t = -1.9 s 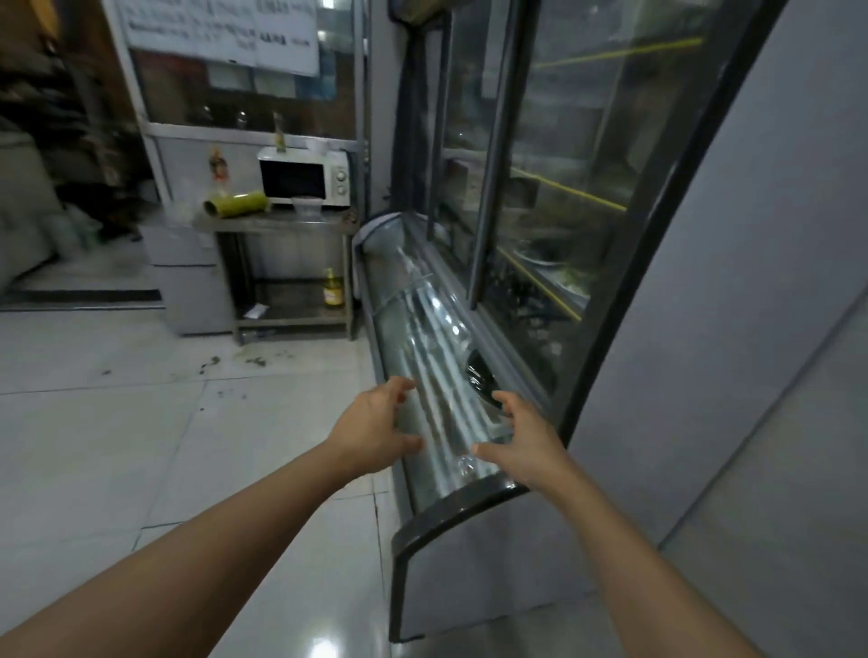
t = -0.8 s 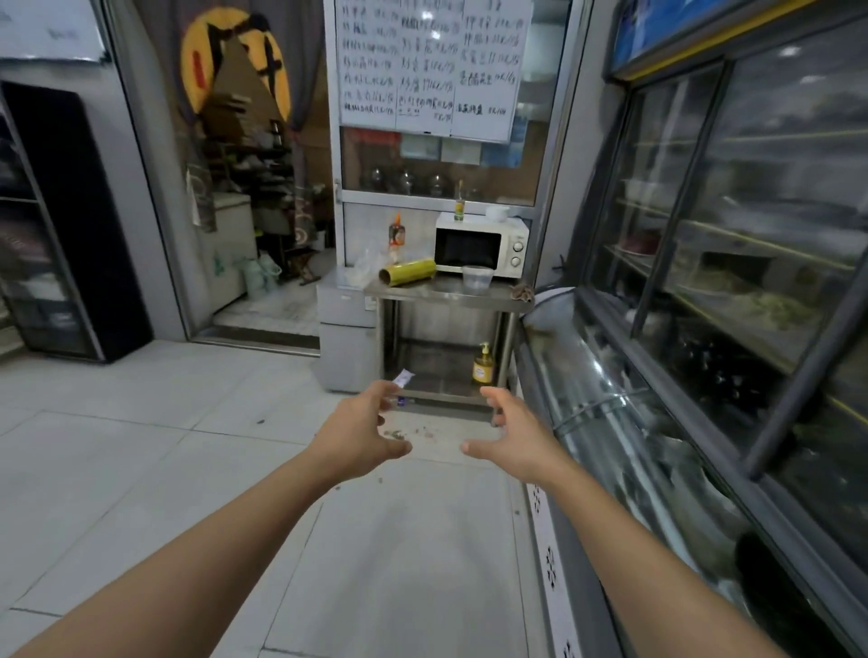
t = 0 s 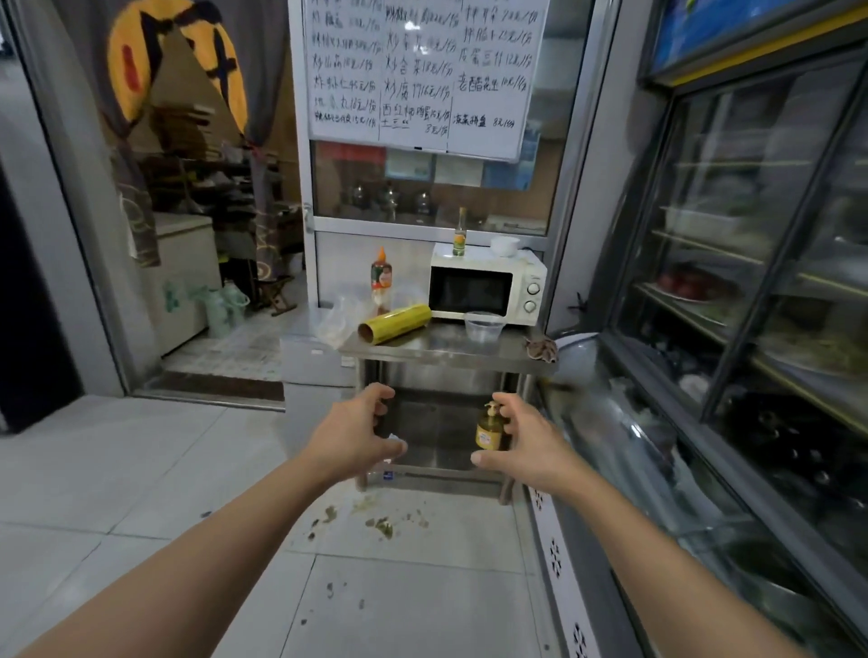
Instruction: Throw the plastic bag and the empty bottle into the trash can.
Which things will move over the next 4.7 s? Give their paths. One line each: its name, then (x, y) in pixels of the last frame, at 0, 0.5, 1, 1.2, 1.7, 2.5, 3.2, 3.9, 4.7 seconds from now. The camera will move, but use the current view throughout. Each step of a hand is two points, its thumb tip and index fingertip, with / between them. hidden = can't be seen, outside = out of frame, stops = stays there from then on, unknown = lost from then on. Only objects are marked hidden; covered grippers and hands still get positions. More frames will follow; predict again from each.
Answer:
clear plastic bag: (335, 323) (335, 323) (335, 323) (335, 323) (335, 323) (339, 330) (347, 346) (334, 308) (352, 299)
left hand: (407, 443)/(393, 387) (422, 363)/(415, 331) (411, 324)/(399, 303) (390, 320)/(377, 301) (331, 306)/(326, 289) (316, 313)/(312, 303) (306, 323)/(311, 314) (286, 290)/(293, 282) (320, 273)/(329, 265)
right hand: (467, 455)/(492, 389) (458, 359)/(481, 326) (437, 317)/(447, 294) (413, 314)/(422, 293) (359, 303)/(374, 286) (329, 319)/(346, 292) (340, 334)/(343, 326) (328, 296)/(327, 292) (344, 286)/(347, 282)

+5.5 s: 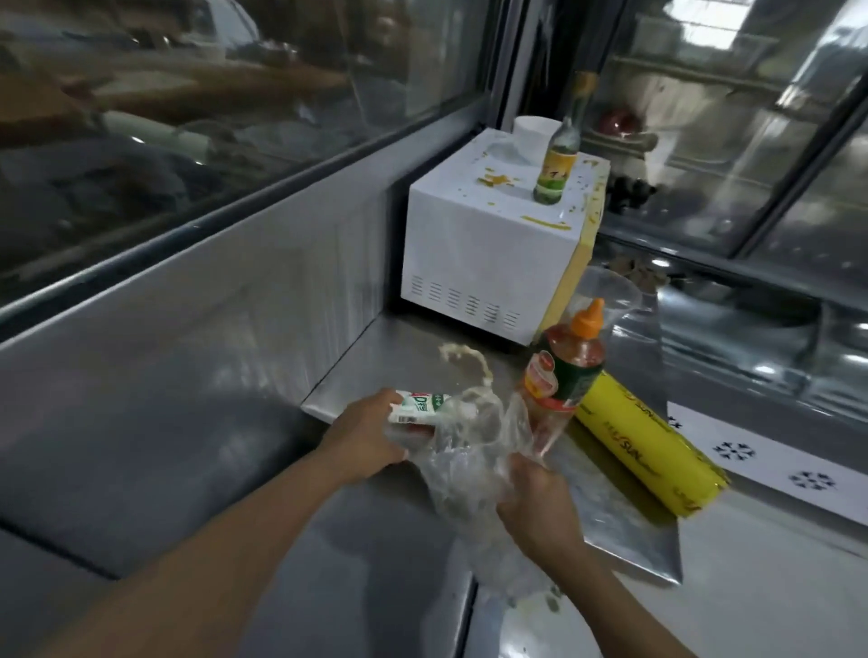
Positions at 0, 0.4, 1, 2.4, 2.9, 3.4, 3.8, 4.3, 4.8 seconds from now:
clear plastic bag: (477, 488) (528, 510) (564, 500) (590, 502) (621, 526) (617, 526) (608, 515) (593, 509) (586, 484)
small white bottle with green label: (425, 408) (425, 408) (425, 408) (425, 408) (425, 408) (425, 408) (425, 408) (425, 408) (444, 409)
pale twisted scrap strip: (471, 357) (471, 357) (485, 380) (496, 465) (613, 478) (591, 502) (561, 519) (560, 529) (565, 502)
left hand: (408, 452)/(403, 401) (446, 440)/(447, 396) (470, 378)/(486, 362) (486, 461)/(505, 434) (606, 495)/(637, 459) (581, 522)/(610, 488) (558, 527)/(599, 512) (531, 497)/(552, 472) (441, 429)/(446, 390)
right hand: (511, 501)/(506, 487) (561, 529)/(557, 513) (582, 528)/(591, 515) (590, 516)/(630, 473) (634, 537)/(667, 493) (606, 557)/(631, 480) (590, 540)/(590, 490) (599, 537)/(587, 525) (604, 517)/(590, 503)

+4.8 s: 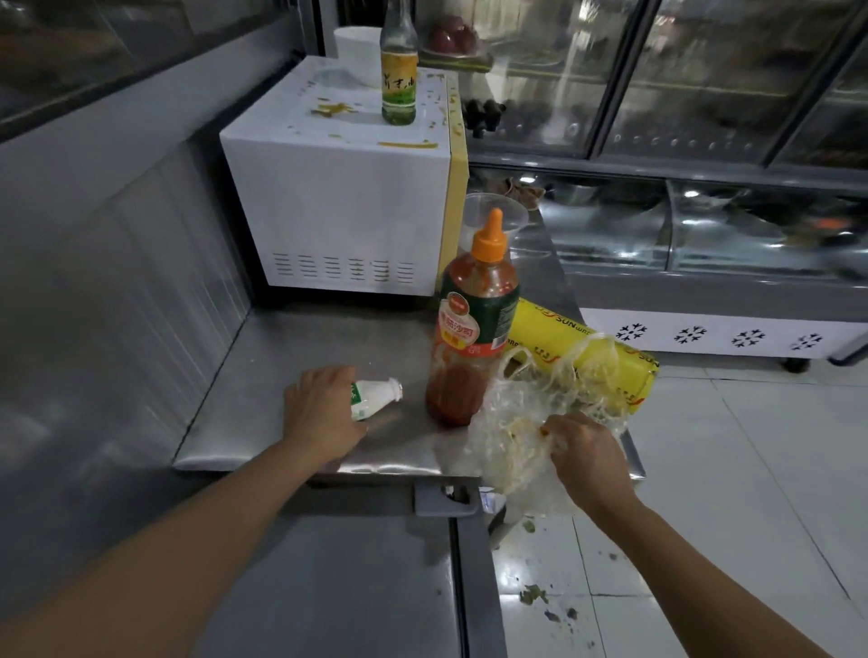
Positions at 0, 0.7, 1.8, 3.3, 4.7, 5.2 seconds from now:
clear plastic bag: (536, 421) (573, 449) outside outside outside outside
small white bottle with green label: (359, 399) (381, 409) outside outside outside outside
pale twisted scrap strip: (518, 444) (553, 469) outside outside outside outside
left hand: (363, 423)/(353, 376) (377, 439)/(370, 394) outside outside outside outside
right hand: (562, 446)/(544, 438) (604, 466)/(587, 455) outside outside outside outside

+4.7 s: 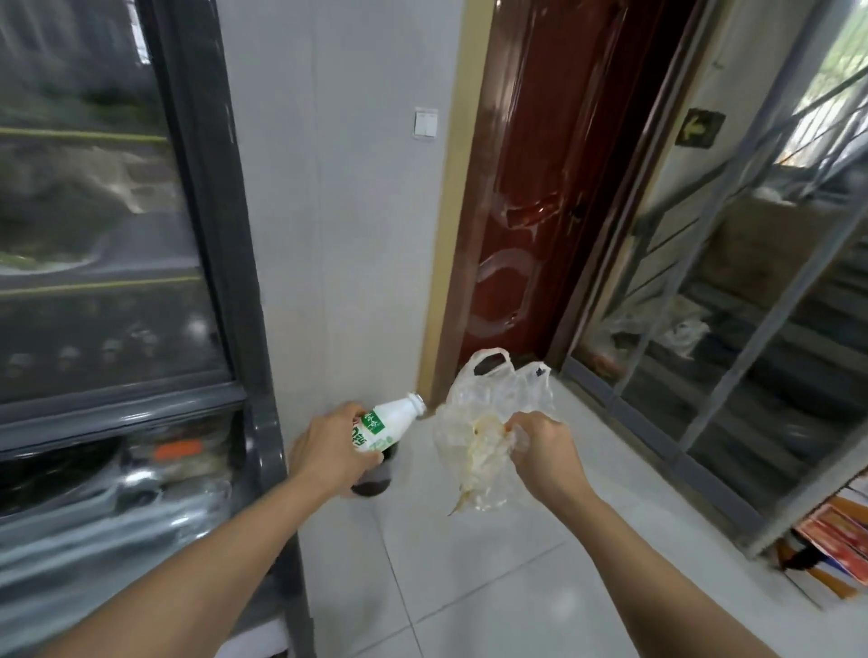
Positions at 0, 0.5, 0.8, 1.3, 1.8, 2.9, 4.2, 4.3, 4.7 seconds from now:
clear plastic bag: (488, 427) (462, 337) (437, 322) (391, 339) (373, 389) (373, 438) (382, 433) stops
small white bottle with green label: (381, 425) (389, 347) (383, 341) (346, 353) (341, 395) (359, 438) (370, 452) stops
pale twisted scrap strip: (480, 454) (455, 357) (434, 342) (392, 353) (374, 398) (371, 446) hidden hidden hidden
left hand: (380, 452)/(369, 415) (394, 363)/(380, 341) (389, 352)/(373, 338) (354, 359)/(337, 353) (351, 398)/(333, 396) (366, 442)/(352, 438) (369, 383)/(354, 377) (369, 369)/(352, 363) (371, 338)/(348, 334)
right hand: (526, 442)/(506, 431) (483, 345)/(472, 344) (454, 327)/(445, 328) (407, 342)/(398, 343) (385, 389)/(378, 389) (377, 440)/(371, 430) (382, 379)/(373, 369) (379, 367)/(370, 355) (379, 332)/(364, 316)

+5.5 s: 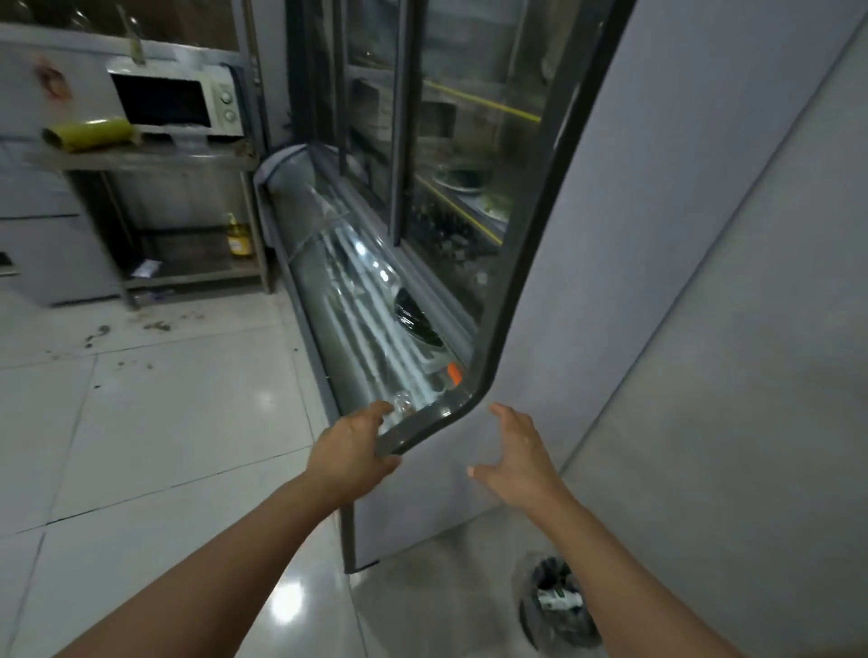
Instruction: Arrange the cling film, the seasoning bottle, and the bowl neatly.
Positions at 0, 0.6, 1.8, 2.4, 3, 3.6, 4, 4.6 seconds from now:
left hand: (401, 452)/(392, 400) (71, 398)/(45, 345) outside outside outside outside outside (1, 84)/(7, 73)
right hand: (464, 467)/(491, 402) (150, 398)/(186, 315) outside (6, 118)/(31, 89) outside/(16, 73) outside/(14, 62) (7, 76)/(29, 67) (21, 79)/(48, 71)

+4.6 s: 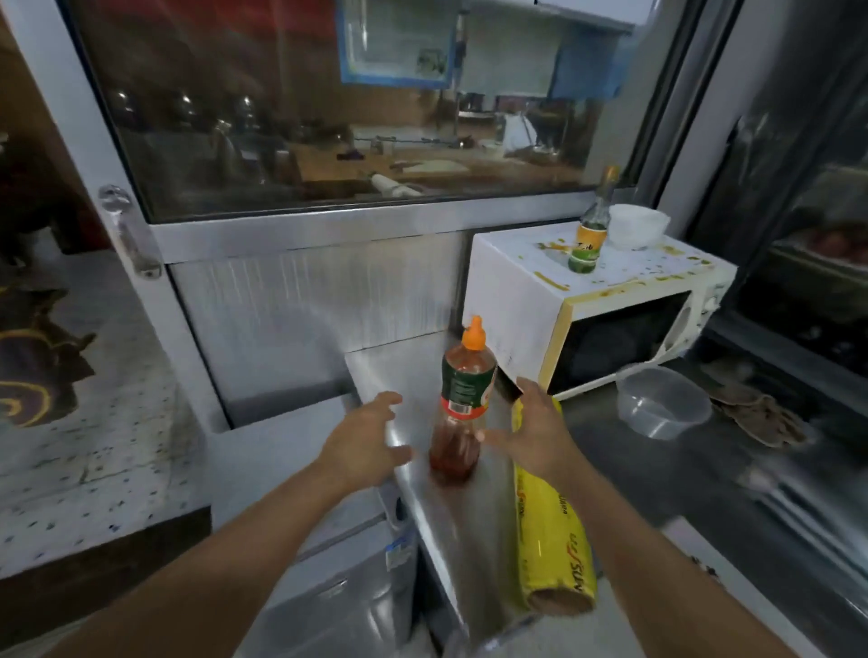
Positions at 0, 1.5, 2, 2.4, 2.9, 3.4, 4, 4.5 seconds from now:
red sauce bottle with orange cap: (462, 404) (443, 314) (447, 285) (452, 288) (448, 283) (447, 290) stops
left hand: (413, 447)/(399, 392) (464, 311)/(446, 280) (463, 284)/(444, 260) (467, 289)/(447, 261) (455, 302)/(434, 278) (466, 365)/(462, 327) (484, 500)/(493, 442) (483, 505)/(502, 445)
right hand: (473, 430)/(508, 375) (463, 352)/(504, 326) (450, 341)/(490, 319) (451, 341)/(491, 320) (452, 350)/(496, 329) (486, 421)/(542, 394) (509, 567)/(598, 546) (506, 584)/(587, 577)

